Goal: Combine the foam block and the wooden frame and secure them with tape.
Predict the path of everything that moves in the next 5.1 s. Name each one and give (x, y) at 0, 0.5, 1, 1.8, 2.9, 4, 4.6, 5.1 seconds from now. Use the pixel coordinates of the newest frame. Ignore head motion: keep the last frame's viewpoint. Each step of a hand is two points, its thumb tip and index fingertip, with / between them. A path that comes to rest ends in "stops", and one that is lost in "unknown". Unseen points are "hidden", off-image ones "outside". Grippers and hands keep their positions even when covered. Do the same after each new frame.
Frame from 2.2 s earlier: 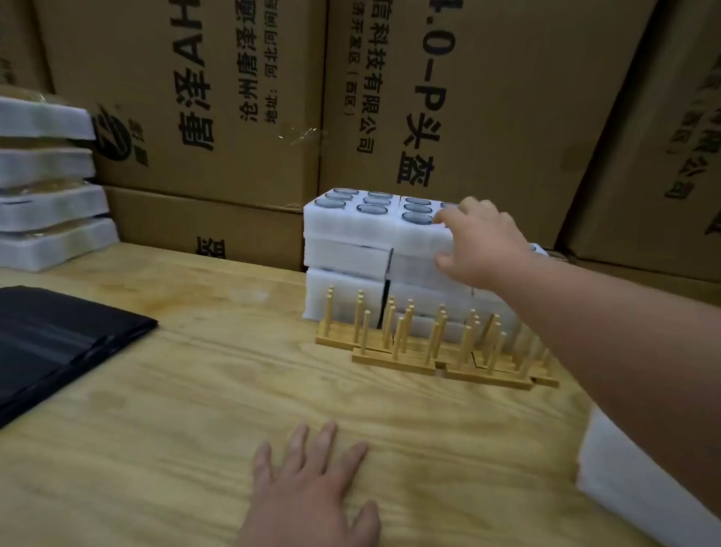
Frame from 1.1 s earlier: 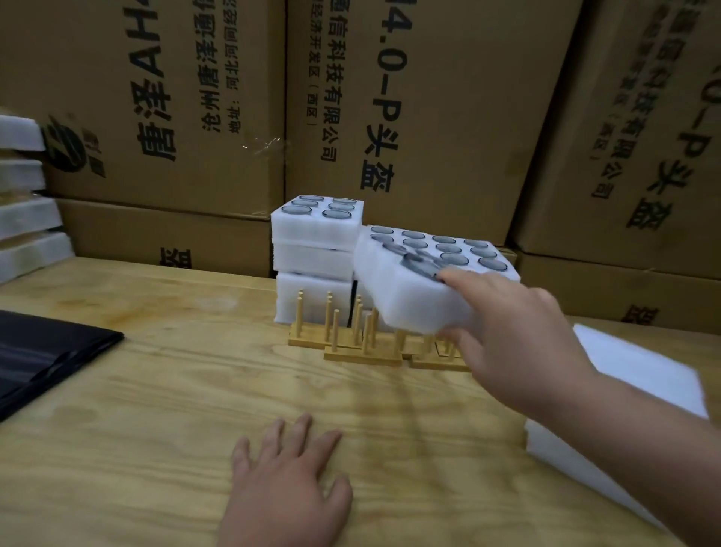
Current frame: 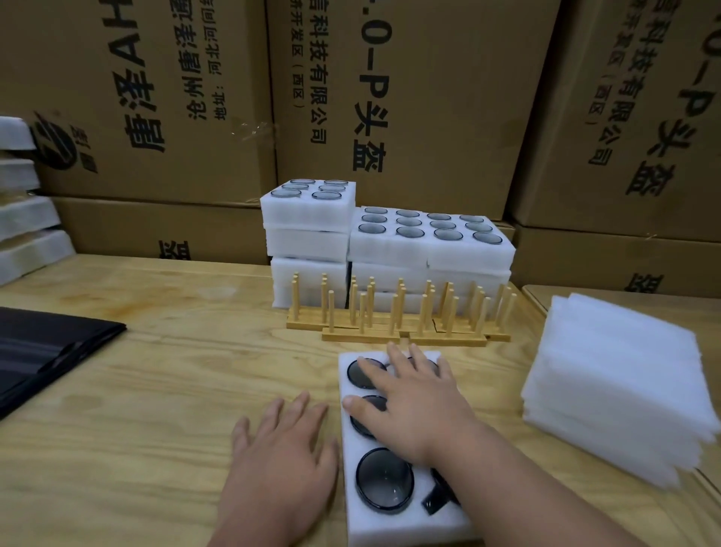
white foam block with six glass cups: (403, 442) (408, 447) (418, 466) (431, 496) stops
thin white foam sheet: (631, 361) (631, 361) (631, 361) (631, 361) (627, 332) (435, 472) (437, 474) (444, 458)
left hand: (331, 425)/(321, 382) (331, 428)/(322, 390) (331, 434)/(320, 394) (329, 432)/(320, 399) (331, 431)/(323, 397) (331, 429)/(320, 396) (314, 418)/(324, 394) (360, 407)/(384, 397)
right hand: (347, 396)/(359, 348) (360, 397)/(380, 385) (368, 426)/(384, 396) (406, 408)/(409, 361) (641, 321)/(687, 322) (478, 412)/(481, 421) (476, 419)/(466, 408) (500, 400)/(472, 378)

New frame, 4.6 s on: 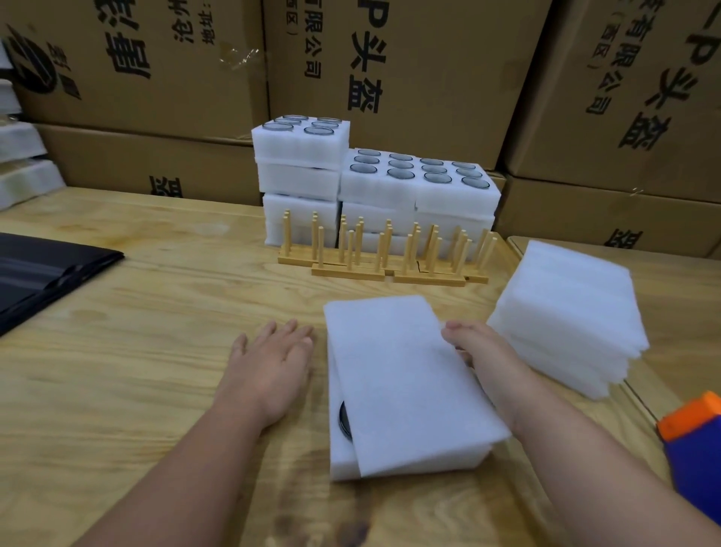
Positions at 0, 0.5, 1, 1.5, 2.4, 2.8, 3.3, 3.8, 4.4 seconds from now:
white foam block with six glass cups: (399, 395) (401, 394) (403, 377) stops
thin white foam sheet: (406, 379) (412, 365) (405, 353) stops
wooden frame with three pegs: (348, 258) (348, 258) (348, 258) (348, 258) (350, 260) (312, 240) (285, 280) (399, 307) (401, 334)
left hand: (301, 332)/(311, 315) (341, 320)/(364, 316) (354, 337)/(368, 297) (310, 315)/(315, 292) (322, 253)/(314, 255) (274, 249)/(278, 253) (261, 258)/(270, 262) (404, 259)/(400, 268) (429, 335)/(420, 318)
right hand: (442, 334)/(436, 328) (466, 321)/(443, 302) (445, 326)/(440, 294) (449, 320)/(442, 301) (452, 308)/(443, 301) (448, 310)/(445, 294) (451, 305)/(441, 295) stops

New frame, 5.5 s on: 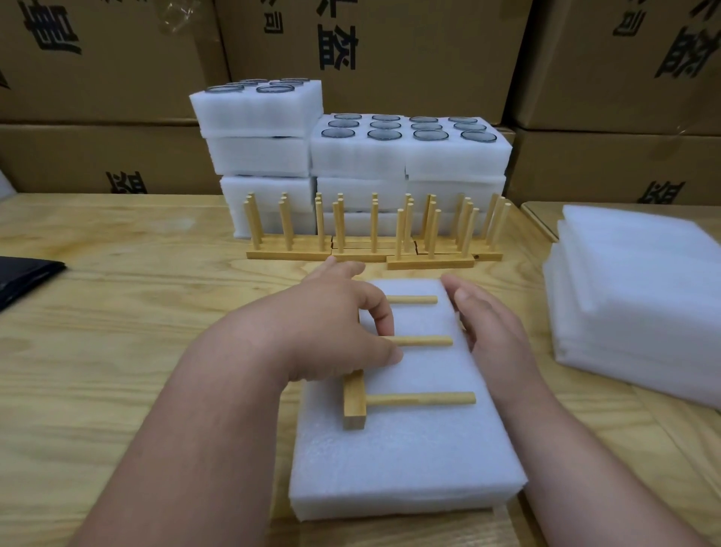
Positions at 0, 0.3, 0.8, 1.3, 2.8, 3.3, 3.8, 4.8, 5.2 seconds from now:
white foam block with six glass cups: (402, 398) (402, 398) (397, 408) (387, 421) (394, 437) stops
thin white foam sheet: (402, 378) (402, 378) (398, 386) (389, 395) (391, 408) stops
wooden frame with three pegs: (389, 342) (385, 348) (385, 348) (380, 362) (375, 376) stops
orange and blue tape dispenser: hidden hidden hidden outside hidden outside hidden outside (618, 496)
left hand: (404, 350)/(393, 341) (415, 289)/(394, 250) (311, 334)/(328, 329) (302, 392)/(326, 342) (206, 434)/(236, 407) unknown
right hand: (456, 294)/(442, 276) (456, 291)/(441, 274) (482, 294)/(426, 288) (472, 410)/(432, 339) unknown

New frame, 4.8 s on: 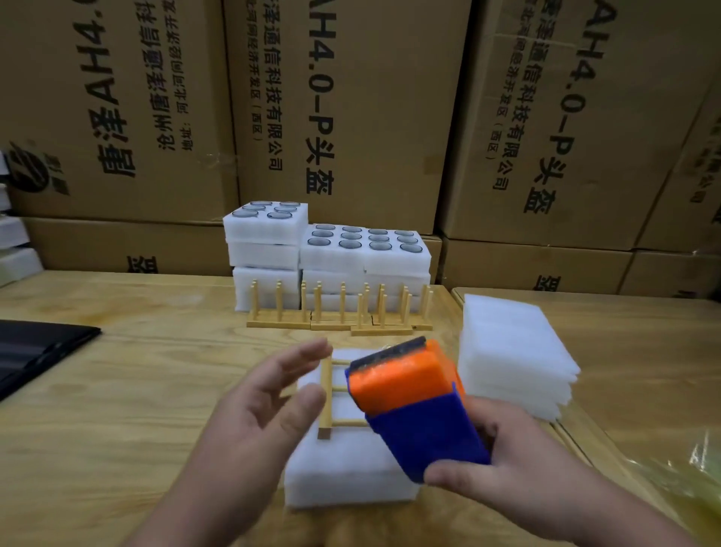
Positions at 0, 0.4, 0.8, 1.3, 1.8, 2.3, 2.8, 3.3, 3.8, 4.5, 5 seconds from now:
orange and blue tape dispenser: (415, 408) (411, 395) (421, 411) (419, 405) (407, 388) (391, 349) (442, 342) (388, 296) (368, 297) (410, 320) (419, 350)
left hand: (330, 412)/(330, 345) (358, 370)/(368, 324) (375, 385)/(390, 352) (372, 374)/(371, 390) (363, 357)/(367, 370) (321, 312)/(333, 311) (216, 301)/(225, 314) (257, 377)/(262, 381) (276, 394)/(274, 394) (289, 395)/(278, 382) (413, 383)/(332, 312)
right hand: (417, 468)/(404, 425) (414, 466)/(395, 413) (436, 494)/(408, 431) (431, 483)/(408, 425) (416, 466)/(395, 408) (409, 404)/(401, 372) (459, 361)/(460, 347) (368, 263)/(390, 280) (332, 262)/(355, 277) (375, 286)/(397, 303) (395, 314)/(424, 335)

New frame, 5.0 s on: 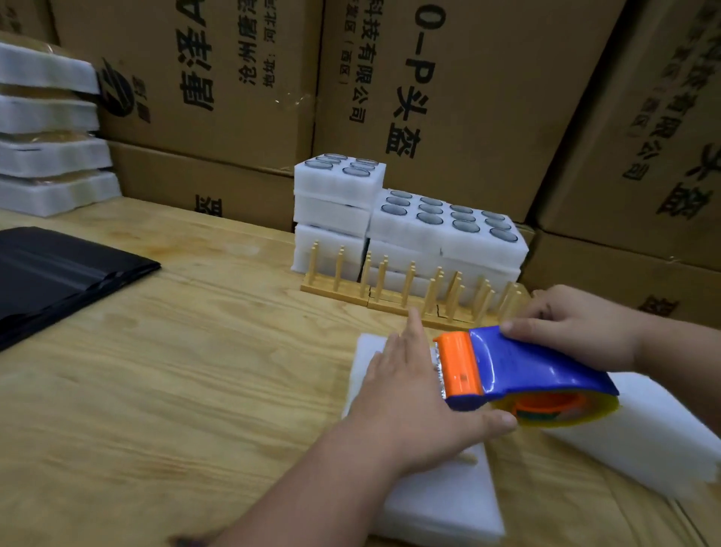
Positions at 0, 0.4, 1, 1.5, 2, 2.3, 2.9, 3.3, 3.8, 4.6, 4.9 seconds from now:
orange and blue tape dispenser: (524, 376) (516, 405) (537, 416) (600, 438) (601, 445) (615, 450) (526, 411) (525, 430) (550, 460) (533, 398) (551, 414)
left hand: (511, 420)/(410, 300) (507, 460)/(430, 339) (497, 458)/(441, 351) (505, 464)/(458, 359) (506, 463)/(463, 365) (504, 464)/(462, 367) (510, 466)/(463, 365) (512, 466)/(461, 366) (515, 467)/(460, 367) (511, 462)/(463, 364) (467, 352)/(435, 306)
right hand: (497, 321)/(531, 356) (510, 352)/(538, 392) (535, 355)/(558, 399) (590, 383)/(603, 424) (597, 394)/(611, 434) (601, 392)/(617, 433) (471, 356)/(501, 361) (495, 367)/(510, 383) (534, 388)/(556, 409) (540, 387)/(546, 392) (529, 390)/(518, 374)

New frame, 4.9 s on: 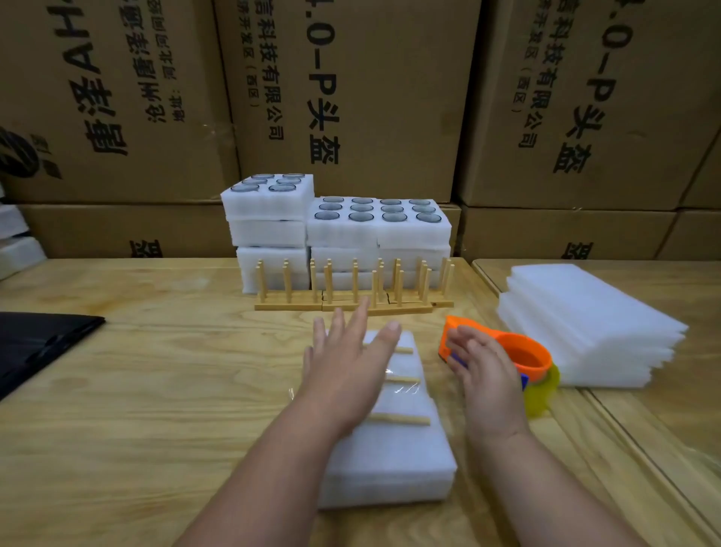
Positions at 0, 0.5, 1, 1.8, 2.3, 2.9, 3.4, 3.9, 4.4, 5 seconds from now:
white foam block with six glass cups: (380, 420) (374, 421) (346, 412) (283, 411) (168, 374) (189, 288) (204, 265) (206, 254) (229, 265) (229, 265)
thin white foam sheet: (380, 399) (374, 400) (342, 391) (282, 393) (164, 357) (188, 277) (204, 255) (207, 245) (229, 257) (229, 257)
wooden frame with three pegs: (377, 380) (371, 381) (334, 367) (280, 376) (164, 344) (187, 269) (210, 247) (215, 238) hidden hidden
white foam block with six glass cups: (268, 196) (268, 196) (268, 196) (268, 196) (268, 196) (268, 196) (268, 196) (268, 196) (279, 194) (263, 157)
left hand: (397, 326)/(369, 293) (327, 399)/(311, 359) (299, 407)/(313, 365) (241, 416)/(229, 363) (239, 436)/(216, 380) (229, 314)/(215, 284) (241, 288)/(224, 260) (239, 261)/(194, 234) (274, 208)/(283, 184) (275, 211)/(280, 185)
right hand: (464, 346)/(453, 335) (442, 366)/(418, 354) (447, 349)/(402, 335) (319, 386)/(317, 344) (283, 367)/(256, 377) (258, 382)/(244, 381) (298, 347)/(281, 354) unknown

